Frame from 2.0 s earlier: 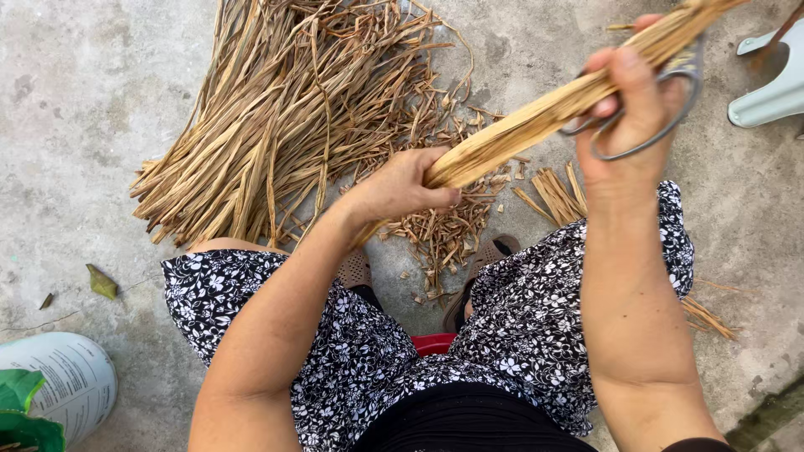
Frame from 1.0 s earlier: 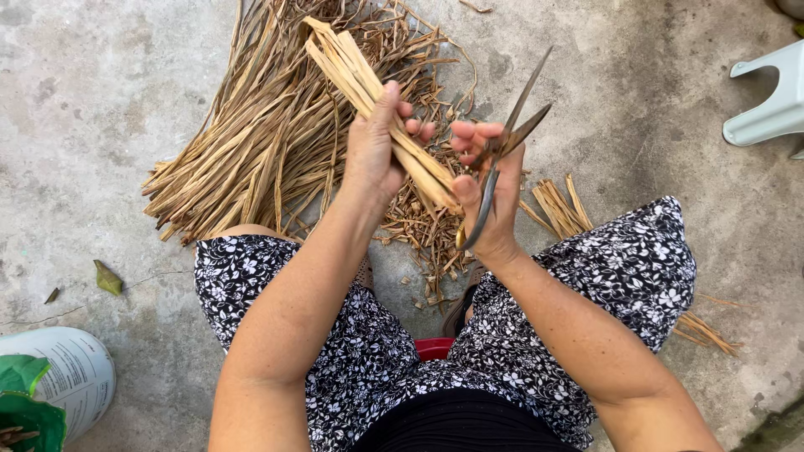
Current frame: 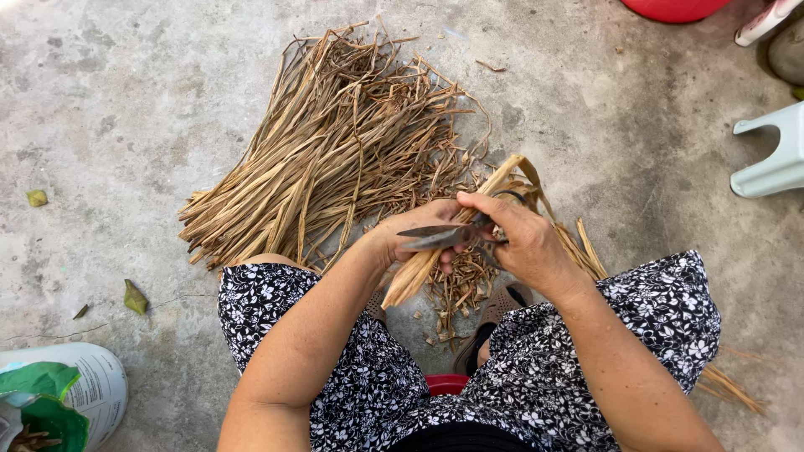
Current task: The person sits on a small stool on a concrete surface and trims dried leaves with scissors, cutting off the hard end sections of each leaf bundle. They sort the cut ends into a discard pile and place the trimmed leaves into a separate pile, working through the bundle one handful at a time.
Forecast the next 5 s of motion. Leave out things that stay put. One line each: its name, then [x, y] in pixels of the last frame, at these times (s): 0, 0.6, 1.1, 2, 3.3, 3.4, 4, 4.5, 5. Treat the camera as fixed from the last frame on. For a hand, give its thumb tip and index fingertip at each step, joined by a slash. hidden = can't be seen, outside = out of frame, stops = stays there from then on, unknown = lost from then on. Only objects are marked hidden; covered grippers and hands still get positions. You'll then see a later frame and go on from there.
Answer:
large metal scissors: [467, 234] outside [718, 262] [616, 255] [511, 217] [509, 213] [504, 159] [482, 119] [425, 195]
handful of dried leaves: [459, 226] [732, 206] outside [642, 328] hidden hidden hidden hidden hidden
handful of dried leaves: hidden hidden hidden hidden [301, 185] [299, 187] [319, 145] [416, 126] [424, 135]
left hand: [472, 229]/[483, 225] [418, 155]/[439, 145] [375, 163]/[390, 163] [317, 173]/[325, 168] [310, 186]/[300, 184] [310, 170]/[306, 171] [200, 85]/[216, 66] [336, 94]/[355, 85] [324, 91]/[342, 86]
right hand: [490, 234]/[470, 197] [783, 184]/outside outside [611, 255]/[622, 237] [518, 245]/[523, 209] [515, 240]/[521, 205] [477, 183]/[481, 163] [445, 179]/[467, 117] [400, 198]/[402, 155]

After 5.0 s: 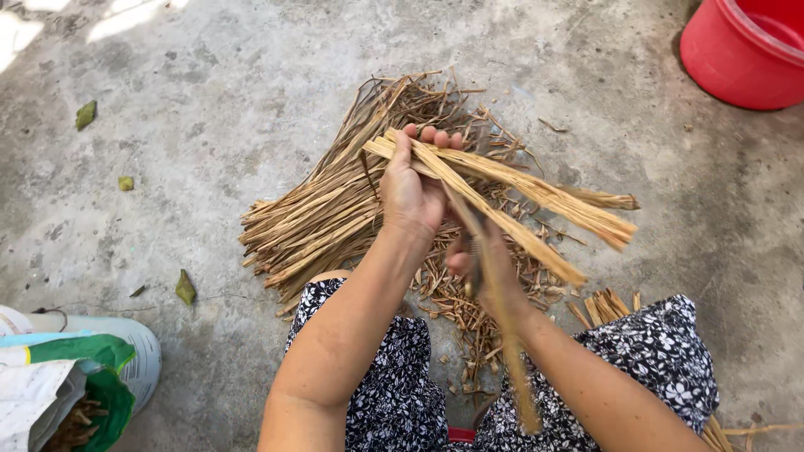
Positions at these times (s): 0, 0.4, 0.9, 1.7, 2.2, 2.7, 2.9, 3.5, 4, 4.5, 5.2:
large metal scissors: [475, 245] [609, 159] [496, 220] [588, 171] [514, 211] [505, 208] [511, 210] [604, 172] [633, 171] [560, 190] [514, 216]
handful of dried leaves: [484, 188] [559, 179] [490, 180] [491, 208] [462, 192] [462, 194] [463, 195] [510, 225] [505, 244] [497, 228] [468, 211]
left hand: [397, 134]/[415, 132] [469, 171]/[488, 187] [493, 205]/[478, 171] [497, 229]/[504, 224] [475, 195]/[480, 186] [473, 197]/[477, 189] [474, 196]/[479, 190] [515, 246]/[522, 235] [511, 225]/[518, 230] [511, 231]/[511, 219] [480, 199]/[480, 183]
right hand: [451, 245]/[458, 202] [569, 175]/[587, 147] [462, 232]/[478, 203] [535, 198]/[564, 170] [489, 235]/[510, 194] [477, 238]/[504, 202] [485, 233]/[502, 206] [554, 198]/[589, 167] [579, 202]/[600, 169] [522, 222]/[549, 183] [480, 250]/[516, 201]

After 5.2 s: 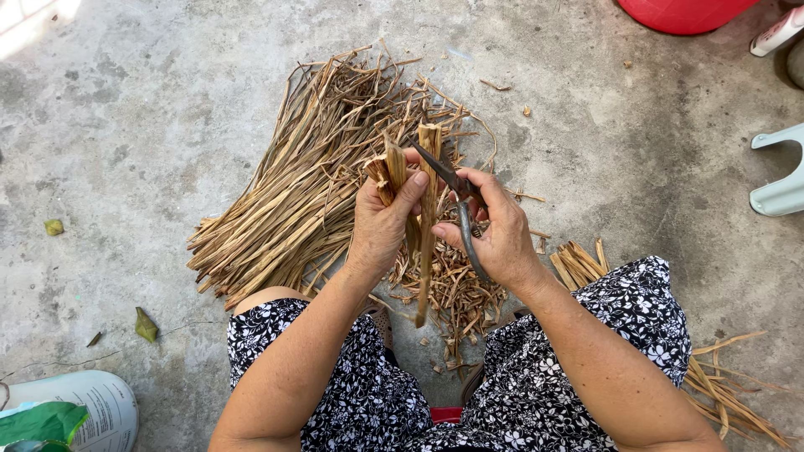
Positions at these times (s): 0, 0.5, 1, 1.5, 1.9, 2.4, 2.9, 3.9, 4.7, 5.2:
large metal scissors: [460, 191] [460, 195] [460, 190] [457, 195] [455, 196] [485, 181] [480, 201] [543, 154] [468, 197] [486, 187]
handful of dried leaves: [412, 195] [408, 194] [413, 196] [419, 198] [416, 200] [415, 190] [442, 201] [451, 212] [417, 197] [419, 199]
left hand: [421, 180]/[420, 163] [418, 181]/[422, 168] [427, 189]/[424, 177] [429, 187]/[429, 178] [424, 184]/[424, 176] [429, 183]/[435, 172] [460, 203]/[441, 179] [475, 213]/[481, 207] [439, 187]/[441, 178] [437, 186]/[440, 177]
right hand: [432, 232]/[459, 175] [434, 236]/[457, 179] [428, 240]/[462, 175] [428, 230]/[460, 185] [430, 231]/[451, 187] [451, 208]/[470, 178] [441, 227]/[466, 185] [501, 184]/[515, 148] [439, 229]/[462, 184] [452, 214]/[468, 184]

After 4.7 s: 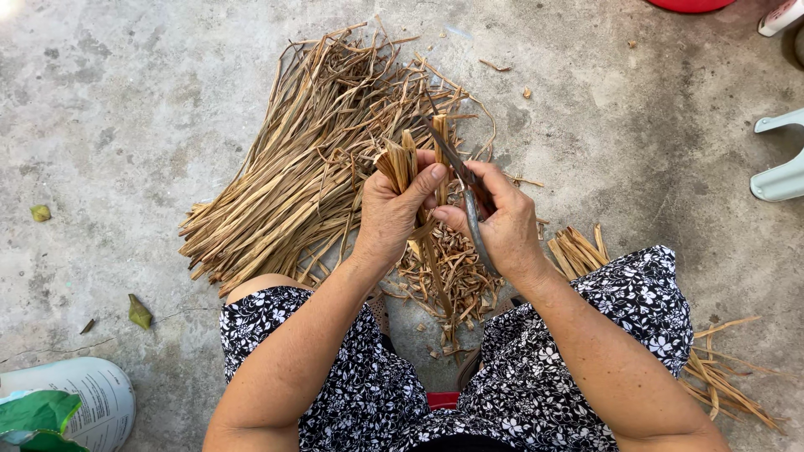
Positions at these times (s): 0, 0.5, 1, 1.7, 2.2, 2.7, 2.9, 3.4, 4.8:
large metal scissors: [466, 182] [485, 171] [497, 168] [492, 176] [539, 142] [627, 122] [734, 119] [580, 139] [472, 187]
handful of dried leaves: [415, 182] [416, 184] [457, 180] [454, 181] [460, 209] [398, 203] [372, 182] [478, 191] [423, 189]
left hand: [437, 171]/[439, 162] [434, 170]/[438, 161] [469, 199]/[459, 157] [468, 193]/[459, 154] [463, 183]/[482, 168] [282, 95]/[295, 94] [129, 108]/[122, 90] [497, 207]/[476, 185] [439, 167]/[444, 161]
right hand: [436, 214]/[461, 169] [450, 199]/[467, 169] [457, 190]/[483, 154] [460, 197]/[495, 156] [489, 185]/[507, 140] [573, 178]/[587, 132] [671, 145]/[699, 114] [515, 172]/[543, 136] [441, 214]/[460, 171]

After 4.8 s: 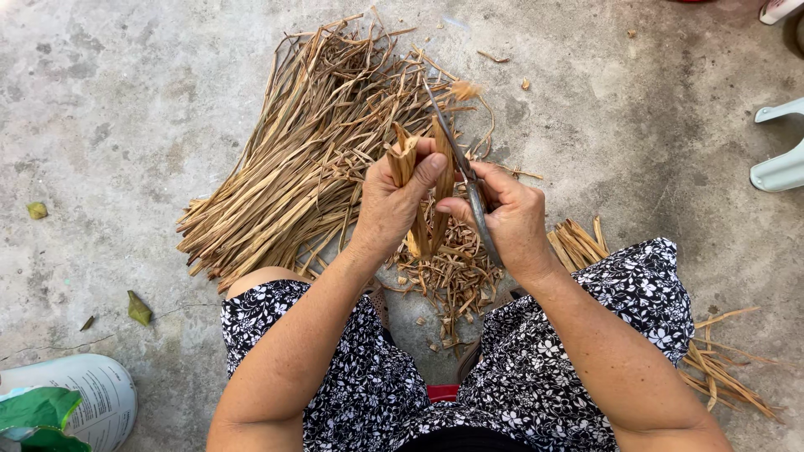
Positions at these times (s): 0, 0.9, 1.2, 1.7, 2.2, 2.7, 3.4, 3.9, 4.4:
large metal scissors: [470, 180] [479, 157] [467, 162] [694, 187] [534, 250] [463, 337] [458, 387] [465, 253] [464, 226]
handful of dried leaves: [421, 182] [436, 152] [437, 146] [573, 163] [398, 203] [385, 261] [378, 249] [339, 228] [366, 225]
left hand: [437, 159]/[442, 154] [456, 152]/[468, 128] [458, 156]/[472, 111] [444, 151]/[507, 168] [255, 60]/[275, 50] [355, 118]/[378, 104] [319, 102]/[339, 74] [322, 115]/[344, 121] [380, 137]/[402, 151]
right hand: [439, 207]/[458, 163] [440, 197]/[462, 149] [439, 187]/[461, 149] [625, 167]/[676, 137] [503, 289]/[496, 269] [483, 360]/[465, 334] [495, 404]/[469, 382] [458, 286]/[450, 248] [446, 262]/[453, 216]

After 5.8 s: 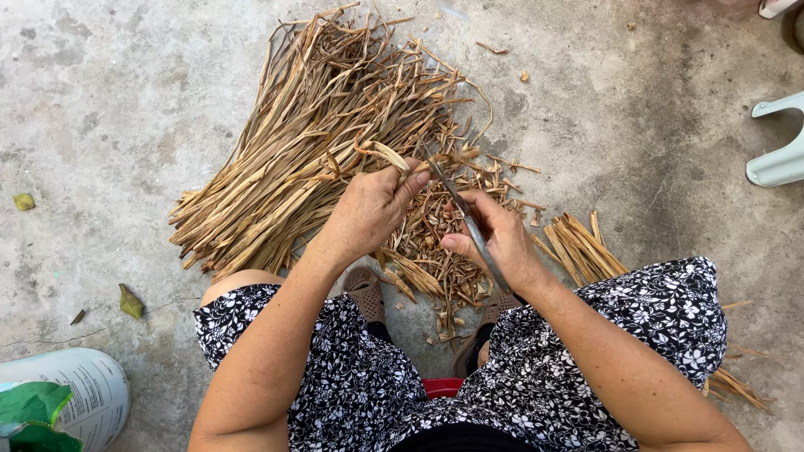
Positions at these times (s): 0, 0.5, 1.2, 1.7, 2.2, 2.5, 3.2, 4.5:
large metal scissors: [466, 213] [496, 192] [493, 184] [502, 178] [463, 220] [459, 220] [482, 216] [733, 195]
handful of dried leaves: [387, 220] [354, 213] [337, 218] [361, 222] [369, 229] [378, 234] [389, 236] [596, 187]
left hand: [427, 177]/[424, 169] [370, 137]/[394, 146] [355, 153]/[361, 162] [388, 195]/[409, 174] [399, 205]/[408, 171] [420, 209]/[408, 199] [425, 227]/[437, 198] [514, 238]/[509, 224]
right hand: [442, 240]/[453, 214] [477, 206]/[463, 205] [479, 193]/[469, 201] [488, 189]/[476, 190] [447, 262]/[460, 213] [446, 256]/[460, 220] [470, 246]/[463, 219] [697, 158]/[726, 130]

